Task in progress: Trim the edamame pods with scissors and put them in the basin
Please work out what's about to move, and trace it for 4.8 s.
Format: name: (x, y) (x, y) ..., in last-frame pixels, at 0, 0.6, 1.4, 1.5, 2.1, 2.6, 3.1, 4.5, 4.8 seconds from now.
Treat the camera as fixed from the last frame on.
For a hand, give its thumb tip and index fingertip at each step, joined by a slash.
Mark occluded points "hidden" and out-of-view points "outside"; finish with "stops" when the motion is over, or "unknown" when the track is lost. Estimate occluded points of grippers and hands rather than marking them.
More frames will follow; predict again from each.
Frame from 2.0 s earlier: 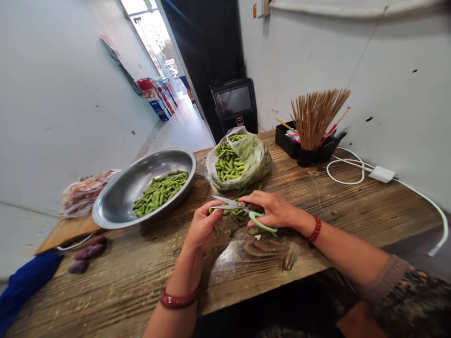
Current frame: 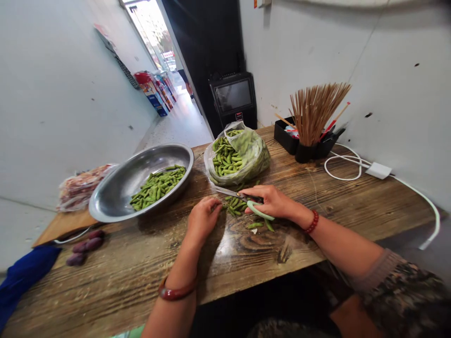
handful of green edamame pods: (214, 207) (212, 200) (204, 205) (204, 206) (207, 208) (211, 208) (202, 207) (208, 207) (209, 208)
left hand: (223, 207)/(224, 206) (218, 199)/(218, 201) (221, 200)/(223, 196) (222, 200)/(223, 195) (227, 205)/(227, 202) (229, 205)/(230, 204) (218, 199)/(216, 199) (225, 204)/(226, 203) (214, 198)/(215, 200)
right hand: (246, 213)/(239, 194) (246, 210)/(239, 194) (246, 218)/(239, 195) (246, 217)/(239, 194) (246, 222)/(237, 197) (245, 222)/(237, 200) (245, 215)/(238, 196) (245, 221)/(237, 199) (245, 213)/(239, 193)

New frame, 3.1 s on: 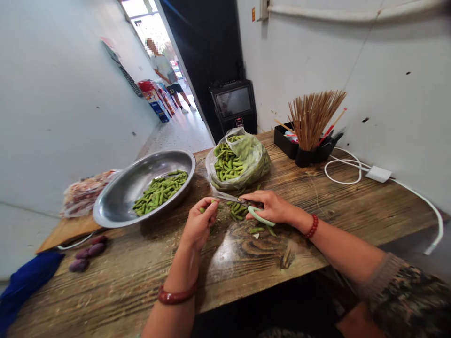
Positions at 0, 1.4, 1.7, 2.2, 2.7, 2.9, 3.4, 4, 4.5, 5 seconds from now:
scissors with pale green handles: (245, 204) (245, 208) (245, 201) (247, 197) (247, 195) (246, 197) (245, 203) (243, 206) stops
handful of green edamame pods: (205, 211) (210, 211) (211, 213) (224, 211) (219, 210) (212, 208) (205, 210) (213, 212) stops
left hand: (220, 204)/(219, 204) (227, 208)/(228, 207) (217, 202)/(218, 204) (236, 207)/(238, 207) (233, 207)/(233, 208) (225, 204)/(224, 205) (220, 201)/(221, 200) (227, 203)/(227, 204) (231, 205)/(233, 207) (230, 206)/(231, 208)
right hand: (247, 220)/(240, 200) (247, 225)/(239, 203) (247, 217)/(241, 197) (248, 212)/(243, 192) (248, 210)/(243, 191) (247, 212)/(242, 193) (247, 219)/(240, 197) (246, 222)/(238, 200) (246, 225)/(238, 200) (246, 220)/(238, 199)

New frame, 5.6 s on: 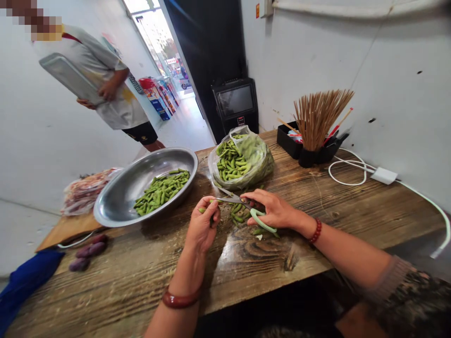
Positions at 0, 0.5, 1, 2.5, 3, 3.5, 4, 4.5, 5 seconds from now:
handful of green edamame pods: (206, 212) (209, 213) (207, 213) (212, 209) (210, 210) (212, 212) (214, 213) stops
left hand: (219, 201)/(215, 201) (224, 203)/(220, 205) (222, 202)/(218, 204) (227, 207)/(226, 207) (226, 207)/(228, 202) (229, 206)/(228, 203) (231, 208)/(229, 206) (233, 208)/(230, 207) (234, 209)/(232, 208)
right hand: (249, 224)/(241, 198) (249, 225)/(242, 199) (249, 222)/(242, 200) (250, 212)/(245, 195) (249, 214)/(244, 196) (249, 225)/(240, 201) (249, 227)/(240, 201) (249, 231)/(240, 201) (249, 232)/(239, 203)

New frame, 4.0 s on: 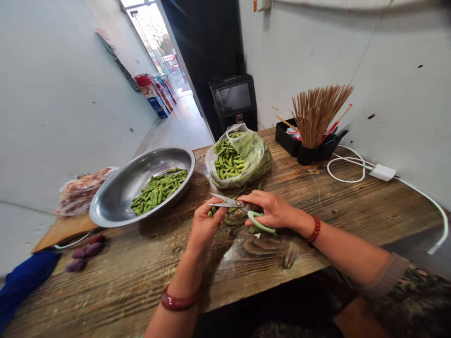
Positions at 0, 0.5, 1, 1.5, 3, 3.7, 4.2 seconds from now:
handful of green edamame pods: (212, 212) (213, 213) (215, 212) (214, 213) (209, 212) (208, 214) (222, 220)
left hand: (229, 207)/(227, 204) (231, 207)/(228, 206) (231, 208)/(230, 207) (231, 208)/(230, 206) (225, 203)/(222, 205) (219, 202)/(219, 207) (227, 223)/(231, 223)
right hand: (248, 226)/(238, 200) (247, 229)/(238, 200) (247, 230)/(237, 202) (247, 226)/(239, 202) (247, 224)/(241, 200) (248, 217)/(242, 198) (248, 214)/(242, 195)

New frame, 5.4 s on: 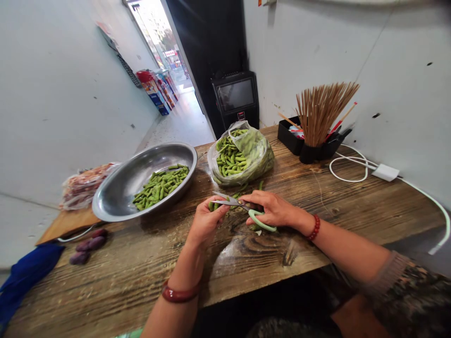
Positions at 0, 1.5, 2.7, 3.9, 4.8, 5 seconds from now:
scissors with pale green handles: (244, 206) (244, 204) (244, 204) (251, 187) (259, 175) (259, 176)
small cluster of loose edamame pods: (258, 227) (258, 227) (258, 227) (258, 227) (254, 212) (250, 212)
right hand: (248, 224)/(240, 201) (248, 219)/(240, 197) (248, 220)/(240, 197) (252, 201)/(247, 182) (255, 187)/(254, 169) (255, 188)/(254, 170)

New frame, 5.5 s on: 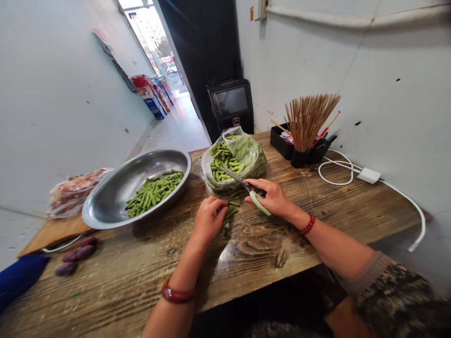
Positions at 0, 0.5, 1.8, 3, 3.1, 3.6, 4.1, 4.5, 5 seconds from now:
scissors with pale green handles: (247, 187) (244, 195) (238, 209) (241, 203) (241, 202) (236, 209) (239, 207) stops
green edamame pod: hidden (216, 212) (213, 208) (211, 205) (213, 203) (213, 208) stops
left hand: (225, 207)/(228, 207) (229, 211)/(231, 207) (224, 209)/(225, 207) (213, 204)/(210, 203) (213, 205)/(212, 201) (220, 208)/(217, 205) (220, 206)/(220, 206) (224, 208)/(226, 208) (221, 208)/(221, 211)
right hand: (246, 200)/(244, 182) (244, 207)/(240, 190) (242, 228)/(234, 202) (242, 216)/(237, 199) (241, 218)/(237, 199) (241, 226)/(234, 203) (240, 222)/(235, 203) (241, 227)/(234, 204) (243, 222)/(236, 206)

